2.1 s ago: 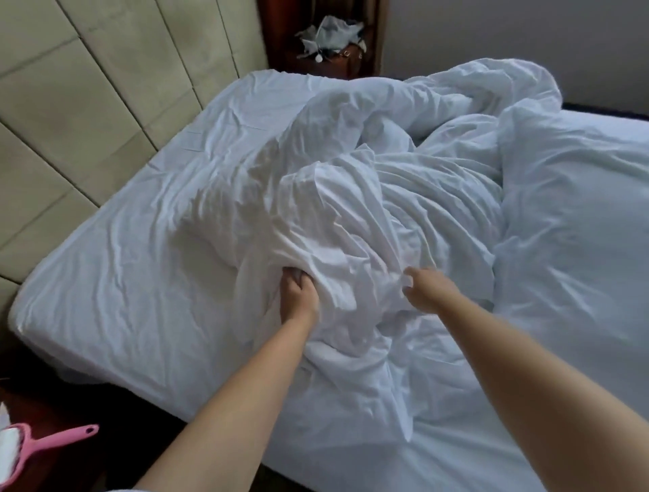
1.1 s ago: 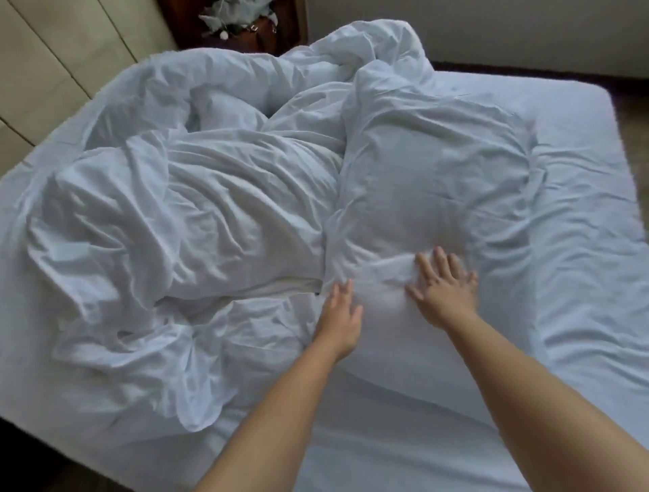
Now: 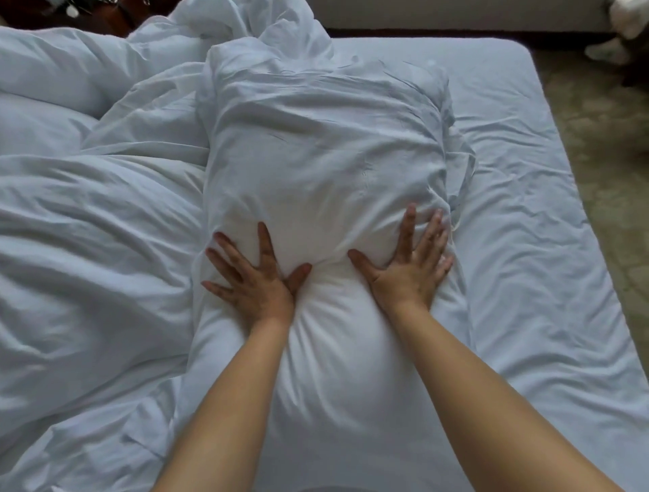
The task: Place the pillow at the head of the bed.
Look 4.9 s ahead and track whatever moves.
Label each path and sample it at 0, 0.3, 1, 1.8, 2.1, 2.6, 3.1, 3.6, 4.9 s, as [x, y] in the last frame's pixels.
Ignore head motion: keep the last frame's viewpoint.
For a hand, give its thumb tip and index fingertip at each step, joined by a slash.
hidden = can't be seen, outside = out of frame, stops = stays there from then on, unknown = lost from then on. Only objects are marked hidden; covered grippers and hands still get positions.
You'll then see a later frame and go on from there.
white pillow: [330, 249] [330, 249] [322, 254] [318, 324] [301, 393] hidden hidden hidden outside
left hand: [309, 255]/[257, 222] [300, 249]/[256, 224] [281, 242]/[281, 230] [266, 235]/[267, 178] [164, 249]/[191, 259] unknown
right hand: [348, 251]/[417, 204] [344, 238]/[386, 200] [358, 238]/[362, 239] [326, 233]/[314, 231] [285, 224]/[269, 224] unknown

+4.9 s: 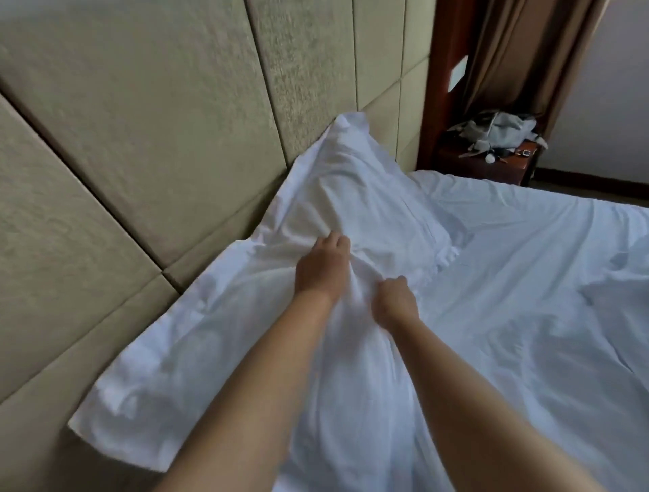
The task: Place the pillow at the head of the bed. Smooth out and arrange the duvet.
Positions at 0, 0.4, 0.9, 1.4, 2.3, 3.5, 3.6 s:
white pillow: [304, 299] [312, 310] [312, 306] [316, 317] [380, 374] stops
white duvet: [621, 314] [621, 314] [621, 314] [621, 314] outside outside outside
left hand: [335, 255]/[341, 249] [308, 296]/[303, 278] [312, 316]/[309, 293] [320, 327]/[317, 303] outside unknown
right hand: [387, 292]/[383, 285] [353, 329]/[367, 315] [340, 317]/[354, 291] [355, 347]/[357, 323] outside unknown

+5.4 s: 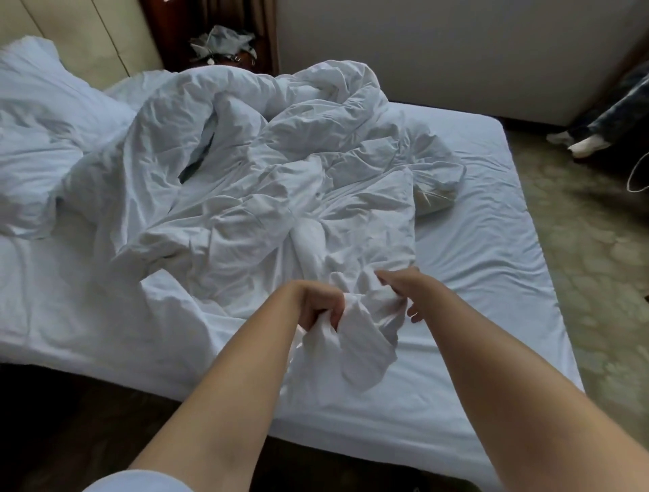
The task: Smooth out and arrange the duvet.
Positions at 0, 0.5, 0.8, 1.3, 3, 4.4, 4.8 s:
white duvet: [274, 198] [420, 204] [496, 237] outside outside [478, 271] [466, 232]
left hand: [335, 331]/[354, 336] [493, 345]/[497, 341] [597, 398]/[589, 385] outside outside [560, 317]/[529, 305] [531, 257]/[506, 251]
right hand: [378, 272]/[405, 276] [484, 263]/[483, 265] [553, 288]/[551, 253] outside outside [571, 285]/[550, 281] [549, 233]/[526, 230]

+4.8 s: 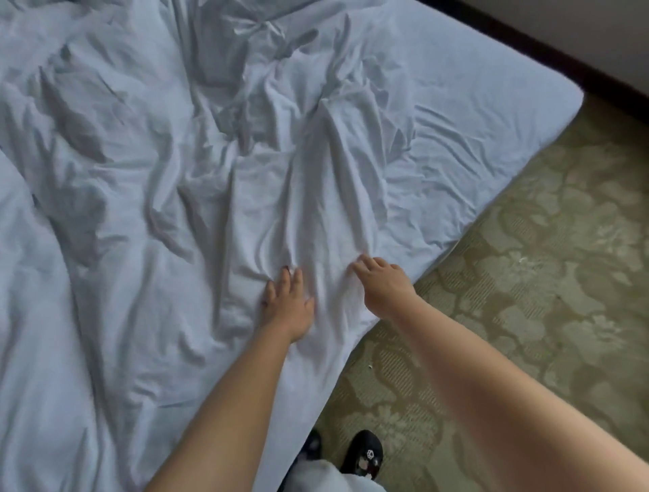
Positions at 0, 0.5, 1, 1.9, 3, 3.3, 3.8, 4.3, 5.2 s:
white duvet: [182, 193] [232, 112] [273, 66] outside outside outside outside [260, 14] [250, 3]
left hand: [311, 293]/[295, 266] [340, 177]/[321, 160] [359, 122]/[355, 122] outside [373, 16]/[389, 9] [361, 5]/[354, 4] outside [437, 15]/[396, 24] [395, 97]/[387, 100]
right hand: [373, 281]/[351, 257] [384, 192]/[368, 178] [406, 119]/[412, 132] outside [408, 33]/[396, 57] [412, 22]/[400, 37] outside [443, 57]/[442, 56] [433, 60]/[433, 89]

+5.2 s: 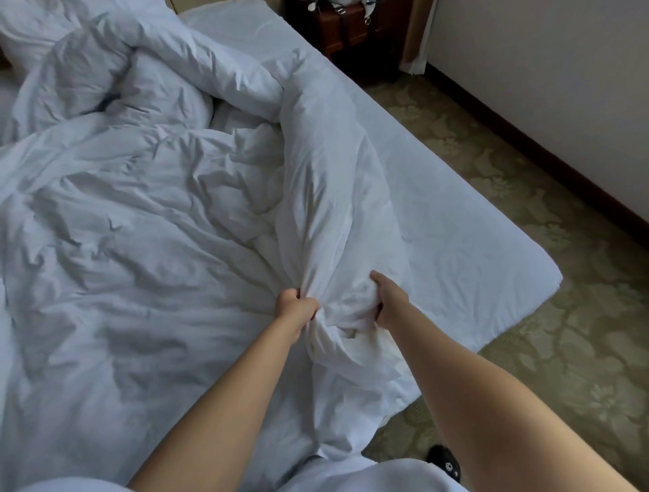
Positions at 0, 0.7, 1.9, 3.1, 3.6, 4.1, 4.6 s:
white duvet: [188, 213] [160, 271] [157, 249] [162, 240] [174, 255] [289, 286] [356, 238]
left hand: [313, 308]/[313, 299] [322, 268]/[329, 281] [349, 317]/[341, 305] [309, 334]/[329, 308] [368, 319]/[358, 303] [548, 345]/[492, 275] [560, 276]/[521, 219]
right hand: [363, 271]/[370, 284] [354, 327]/[383, 346] [384, 233]/[389, 215] [364, 279]/[369, 301] [410, 259]/[407, 253] [545, 229]/[537, 245] [557, 184]/[557, 200]

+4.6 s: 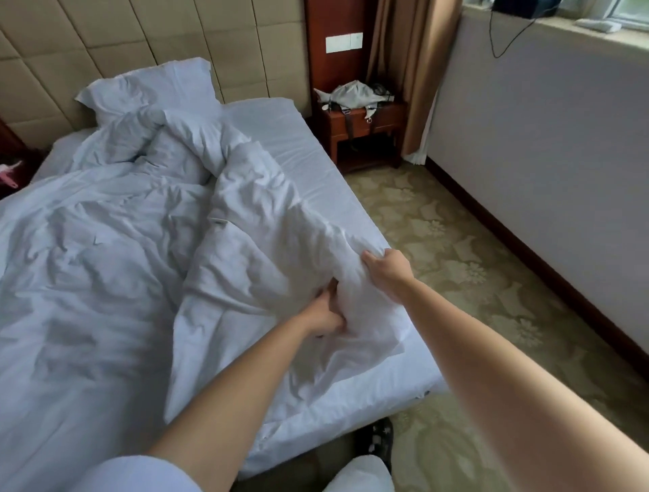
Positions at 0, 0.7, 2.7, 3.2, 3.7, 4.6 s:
white duvet: [172, 259] [260, 208] [481, 142] [449, 154] [463, 155] [465, 178]
left hand: [347, 323]/[343, 276] [405, 230]/[387, 212] [577, 235]/[547, 233] [504, 229]/[498, 240] [515, 215]/[504, 203] [521, 250]/[531, 243]
right hand: [365, 251]/[372, 265] [393, 189]/[403, 197] unknown

